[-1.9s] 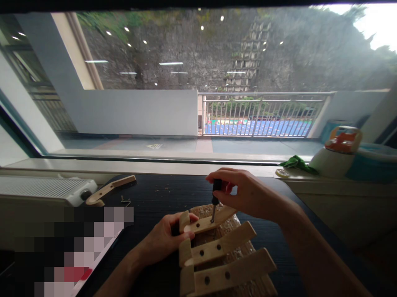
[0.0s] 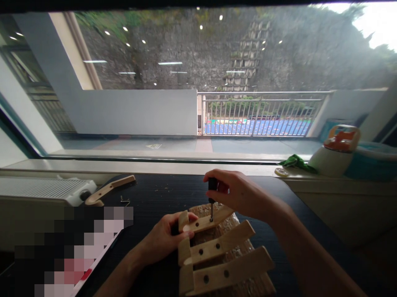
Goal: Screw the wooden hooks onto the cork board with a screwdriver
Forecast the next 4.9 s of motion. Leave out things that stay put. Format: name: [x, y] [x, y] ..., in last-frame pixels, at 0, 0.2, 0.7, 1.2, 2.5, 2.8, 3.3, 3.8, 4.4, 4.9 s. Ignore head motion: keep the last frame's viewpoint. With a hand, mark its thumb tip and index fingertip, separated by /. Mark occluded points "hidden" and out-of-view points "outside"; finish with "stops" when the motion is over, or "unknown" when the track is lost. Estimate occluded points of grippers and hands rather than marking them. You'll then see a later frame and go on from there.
black-handled screwdriver: [212, 196] [213, 197] [210, 196] [213, 196] [209, 188] [211, 188] [213, 190] [211, 193] [220, 183] [220, 182]
small metal screw: [211, 220] [211, 220] [212, 221] [210, 218] [200, 193] [204, 201] [209, 210] [209, 212] [211, 217] [211, 215]
left hand: [194, 232]/[197, 222] [194, 232]/[196, 222] [194, 231]/[196, 223] [194, 231]/[197, 222] [190, 246]/[198, 226] [189, 240]/[199, 223] [188, 241]/[196, 223] [193, 235]/[197, 223] [192, 228]/[196, 217] [194, 226]/[197, 216]
right hand: [211, 193]/[205, 184] [214, 192]/[203, 183] [208, 192]/[203, 185] [213, 192]/[203, 185] [214, 194]/[201, 183] [214, 188]/[205, 182] [213, 188]/[206, 182] [212, 191]/[203, 185] [219, 180]/[214, 174] [218, 181]/[214, 174]

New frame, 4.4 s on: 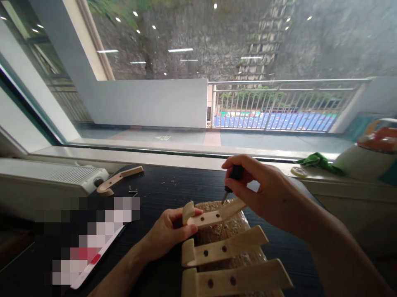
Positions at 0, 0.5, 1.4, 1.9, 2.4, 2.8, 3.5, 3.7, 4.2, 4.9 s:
black-handled screwdriver: [231, 183] [230, 182] [229, 187] [225, 191] [222, 194] [223, 194] [222, 194] [222, 193] [225, 195] [224, 198]
left hand: [198, 226]/[202, 214] [199, 225]/[203, 213] [197, 213]/[203, 210] [201, 223]/[204, 216] [201, 227]/[205, 218] [201, 226]/[204, 217] [202, 228]/[205, 217] [201, 228]/[204, 218] [196, 221]/[203, 208] [219, 221]/[214, 220]
right hand: [230, 179]/[224, 172] [229, 181]/[224, 172] [228, 184]/[222, 174] [225, 189]/[217, 179] [222, 191]/[214, 183] [223, 190]/[214, 182] [223, 191]/[213, 182] [223, 189]/[215, 182] [228, 191]/[220, 186] [230, 193]/[215, 187]

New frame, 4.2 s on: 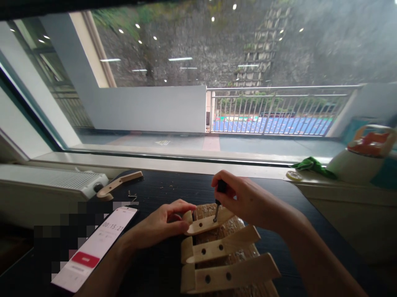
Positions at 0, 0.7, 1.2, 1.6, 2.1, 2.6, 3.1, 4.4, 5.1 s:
left hand: [192, 223]/[200, 212] [214, 224]/[209, 224] [215, 227]/[210, 224] [213, 222]/[208, 223] [215, 220]/[210, 221] [214, 219]/[209, 220] [215, 220]/[210, 221] [214, 216]/[214, 211] [215, 221]/[214, 212]
right hand: [221, 194]/[214, 190] [223, 196]/[210, 191] [223, 189]/[208, 181] [215, 190]/[208, 181] [218, 191]/[206, 181] [216, 188]/[206, 178] [215, 190]/[210, 179] [220, 189]/[213, 182] [218, 191]/[206, 178]

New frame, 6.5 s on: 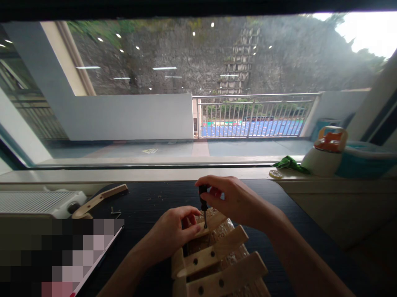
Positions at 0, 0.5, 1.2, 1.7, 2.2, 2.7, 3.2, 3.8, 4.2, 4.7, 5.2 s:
left hand: [202, 226]/[203, 219] [201, 220]/[204, 217] [200, 220]/[204, 221] [198, 221]/[200, 232] [197, 221]/[198, 235] [197, 221]/[197, 236] [197, 222]/[198, 235] [197, 221]/[200, 235] [197, 221]/[199, 233] [197, 221]/[200, 232] [197, 221]/[200, 230]
right hand: [206, 195]/[195, 186] [205, 197]/[199, 186] [205, 196]/[196, 184] [206, 197]/[202, 188] [206, 197]/[199, 187] [205, 198]/[194, 189] [205, 198]/[200, 188] [206, 196]/[205, 190] [206, 196]/[204, 192] [206, 199]/[198, 191] [211, 198]/[200, 194]

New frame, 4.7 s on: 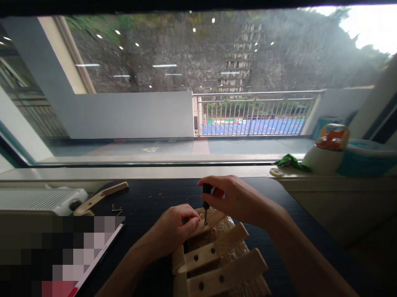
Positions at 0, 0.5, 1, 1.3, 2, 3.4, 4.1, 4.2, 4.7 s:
right hand: [206, 196]/[198, 189] [211, 195]/[201, 191] [209, 197]/[201, 193] [208, 196]/[203, 193] [207, 197]/[200, 194] [207, 195]/[200, 189] [205, 198]/[197, 190] [204, 196]/[200, 190] [209, 190]/[205, 184]

